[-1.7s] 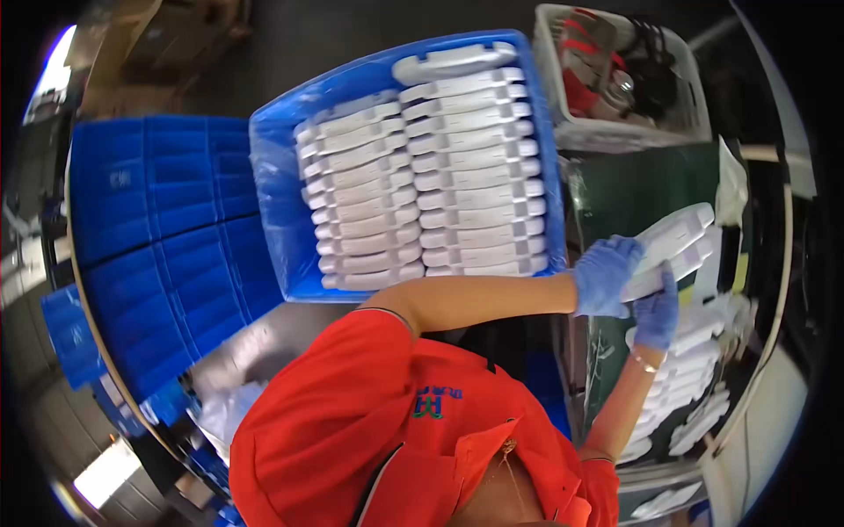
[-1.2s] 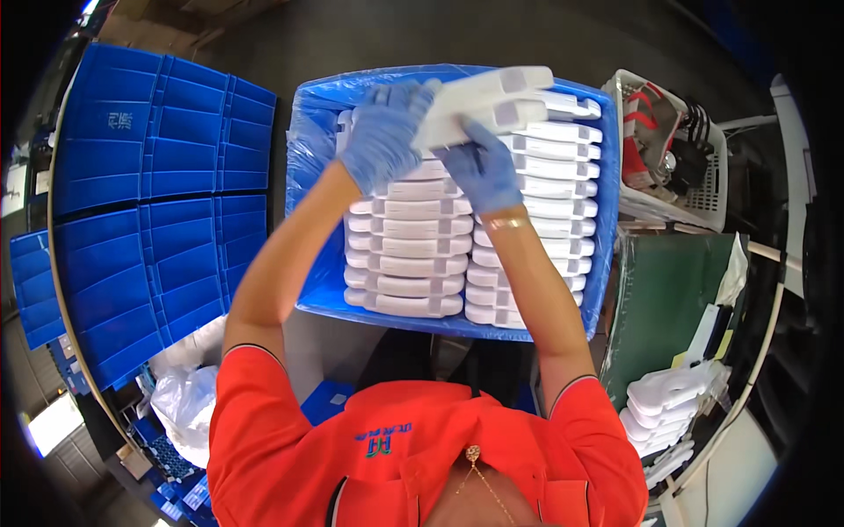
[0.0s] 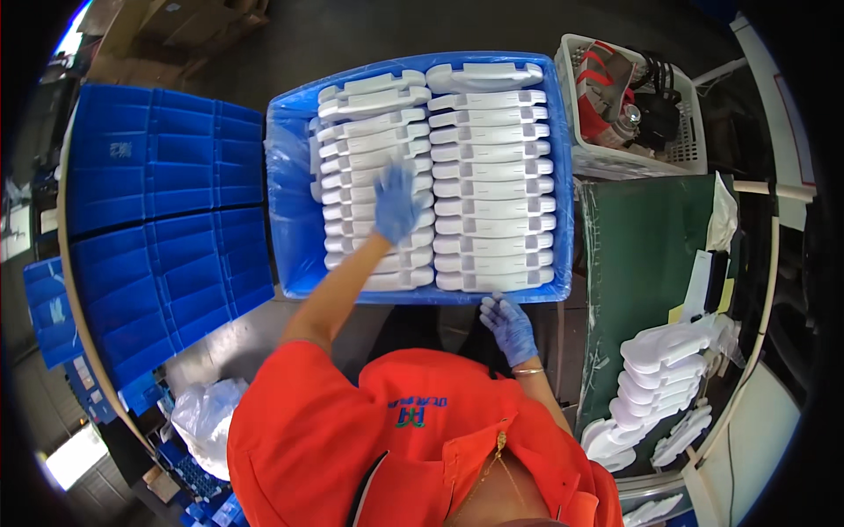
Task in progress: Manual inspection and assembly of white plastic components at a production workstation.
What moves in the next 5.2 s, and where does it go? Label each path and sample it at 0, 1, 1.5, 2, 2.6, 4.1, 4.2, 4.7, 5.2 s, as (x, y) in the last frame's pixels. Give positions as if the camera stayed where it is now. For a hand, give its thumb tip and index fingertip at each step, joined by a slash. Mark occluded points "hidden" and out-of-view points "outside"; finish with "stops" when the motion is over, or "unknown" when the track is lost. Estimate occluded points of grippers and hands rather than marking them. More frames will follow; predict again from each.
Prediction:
stack of white plastic handles: (662, 369) (662, 369) (662, 369) (662, 369) (662, 369) (610, 407) (603, 390) (425, 315) (236, 352)
left hand: (421, 199)/(406, 170) (397, 225)/(377, 213) (518, 293)/(513, 261) (511, 284)/(506, 257) (520, 281)/(518, 254) (626, 408)/(636, 380) (612, 397)/(623, 356) (384, 350)/(382, 315) (224, 386)/(228, 374)
right hand: (504, 303)/(496, 295) (517, 384)/(515, 382) (520, 430)/(524, 422) (541, 414)/(542, 410) (520, 400)/(522, 397) (632, 423)/(630, 404) (633, 409)/(631, 387) (472, 316)/(475, 269) (223, 328)/(224, 307)

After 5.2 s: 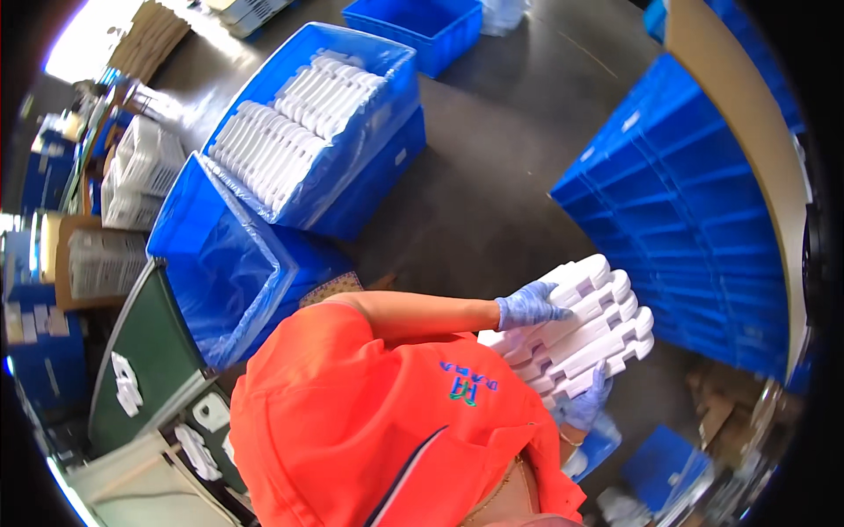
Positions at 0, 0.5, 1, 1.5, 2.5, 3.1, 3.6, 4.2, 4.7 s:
stack of white plastic handles: (574, 329) (516, 128) (364, 69) (318, 88) (347, 50) (315, 33) (344, 27) (344, 40) (312, 38)
pair of white plastic handles: hidden hidden hidden (297, 28) (291, 81) stops
white plastic handle: hidden hidden hidden hidden hidden (275, 32) (276, 81) stops
left hand: (573, 316)/(575, 292) (495, 119)/(497, 121) (337, 80)/(359, 75) (300, 96)/(310, 96) (351, 46)/(349, 68) (309, 35)/(311, 48) (343, 25)/(347, 44) (340, 30)/(348, 45) (323, 28)/(329, 37)
right hand: (594, 369)/(602, 355) (556, 123)/(545, 118) (382, 48)/(378, 55) (298, 26)/(295, 36) (344, 34)/(330, 50) (283, 36)/(282, 45) (284, 86)/(274, 88) (347, 22)/(344, 42) (335, 24)/(332, 36)

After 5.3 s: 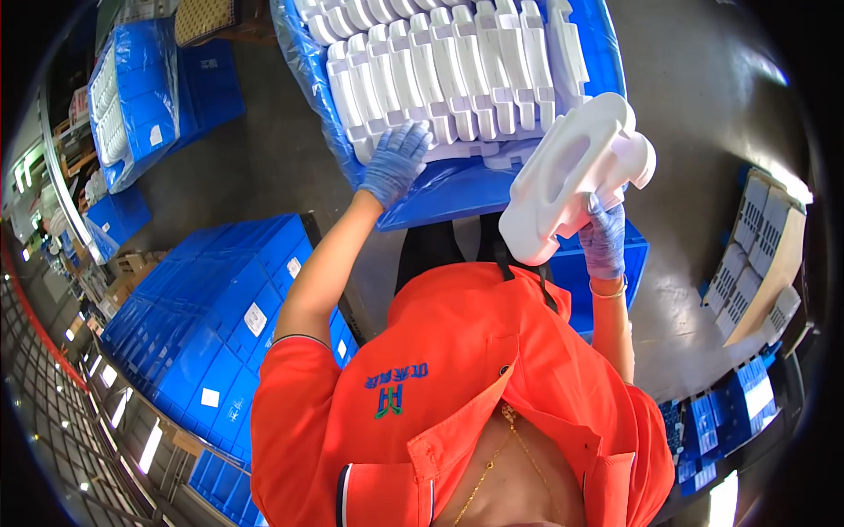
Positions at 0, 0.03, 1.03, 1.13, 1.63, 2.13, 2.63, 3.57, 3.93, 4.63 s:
stack of white plastic handles: (575, 175) (577, 176) (585, 177) (587, 178) (598, 183) (607, 189) (626, 171) (662, 178) (643, 171) (492, 183)
white plastic handle: hidden hidden hidden hidden hidden hidden (622, 164) (600, 60) (596, 59) (592, 60)
left hand: (422, 161)/(425, 133) (422, 163)/(428, 135) (412, 165)/(421, 141) (417, 165)/(422, 139) (464, 161)/(482, 133) (525, 148)/(551, 125) (615, 181)/(618, 138) (597, 65)/(576, 33) (599, 109)/(596, 79) (452, 209)/(458, 187)
right hand: (592, 199)/(593, 168) (594, 198)/(594, 169) (604, 197)/(603, 167) (607, 199)/(604, 169) (613, 204)/(605, 180) (623, 211)/(613, 191) (630, 190)/(626, 172) (670, 168)/(662, 160) (680, 166)/(657, 153) (528, 177)/(505, 173)

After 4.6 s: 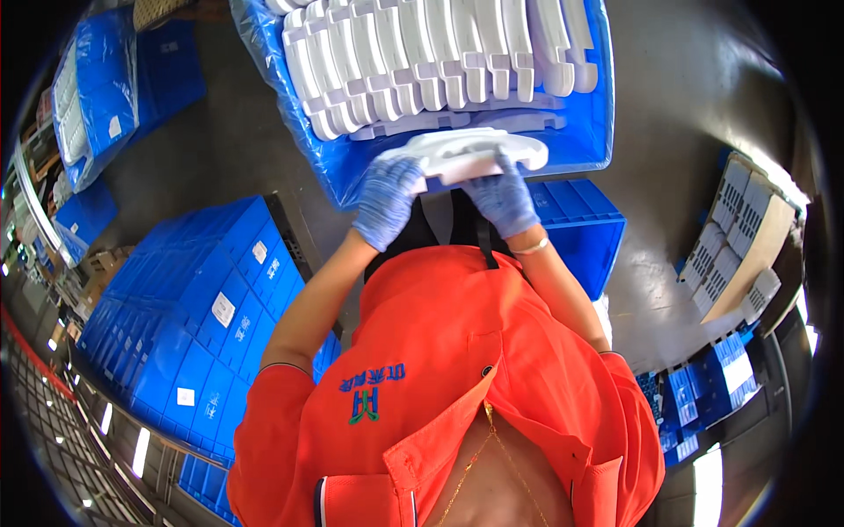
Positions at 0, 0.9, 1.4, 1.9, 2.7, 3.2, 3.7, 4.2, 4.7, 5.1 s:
stack of white plastic handles: (462, 155) (399, 135) (385, 137) (385, 137) hidden hidden hidden hidden hidden hidden
stool with woven seat: (161, 11) (161, 11) (161, 11) (161, 11) outside outside hidden hidden hidden hidden
left hand: (417, 186)/(423, 161) (358, 181)/(342, 153) (228, 193)/(213, 176) (188, 139)/(183, 120) (94, 104)/(85, 100) (95, 94)/(91, 94) unknown
right hand: (501, 149)/(475, 144) (430, 165)/(427, 163) (440, 100)/(455, 90) (504, 10)/(545, 24) (179, 5)/outside outside outside unknown

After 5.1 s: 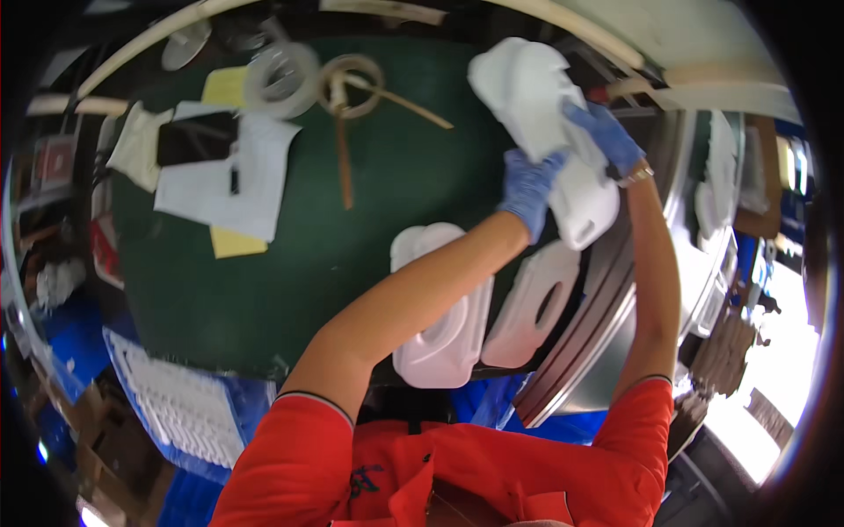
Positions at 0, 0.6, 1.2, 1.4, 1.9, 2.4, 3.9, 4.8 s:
notched white plastic shell: (554, 138) (343, 358) (285, 346) (281, 351) (182, 336) (197, 349) (197, 357) (197, 357)
white plastic shell with oval hole: hidden hidden hidden hidden (289, 339) (289, 339) (354, 489) (377, 480)
stack of white plastic shells: (546, 134) (353, 332) (298, 318) (297, 307) stops
left hand: (570, 153)/(545, 143) (320, 407)/(318, 350) (260, 356)/(256, 333) (274, 362)/(249, 346) (156, 341)/(157, 324) (191, 322)/(176, 309) (319, 512)/(328, 495) (363, 502)/(347, 470)
right hand: (573, 112)/(570, 111) (366, 375)/(404, 317) (329, 345)/(336, 320) (344, 354)/(348, 330) (398, 392)/(400, 372) (391, 417)/(389, 402) (426, 493)/(408, 470) (431, 488)/(424, 453)

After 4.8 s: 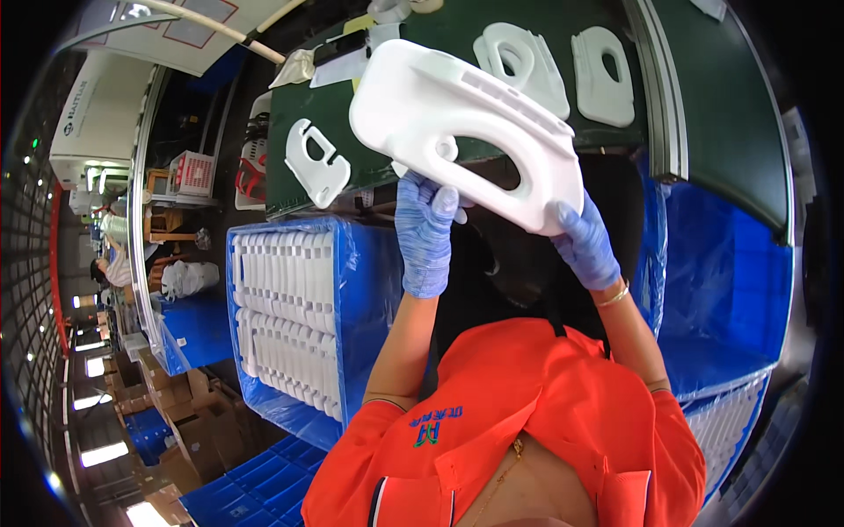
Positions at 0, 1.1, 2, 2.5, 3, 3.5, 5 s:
white plastic shell with oval hole: (468, 134) (357, 175) (316, 150) stops
notched white plastic shell: hidden (403, 125) (403, 123) (416, 128) (450, 96) (523, 76) (645, 99)
flat white plastic shell with oval hole: (603, 76) (603, 76) (603, 76) (603, 76) (603, 76) (603, 76) (599, 55)
left hand: (451, 187)/(436, 159) (359, 189)/(356, 185) (420, 115)/(408, 102) (396, 139)/(374, 140) (430, 105)/(415, 100) (504, 80)/(486, 74) (594, 50)/(564, 25)
right hand: (565, 202)/(545, 174) (514, 244)/(504, 228) (560, 113)/(565, 94) (462, 136)/(464, 114) (477, 122)/(493, 94) (547, 92)/(562, 80) (656, 128)/(640, 112)

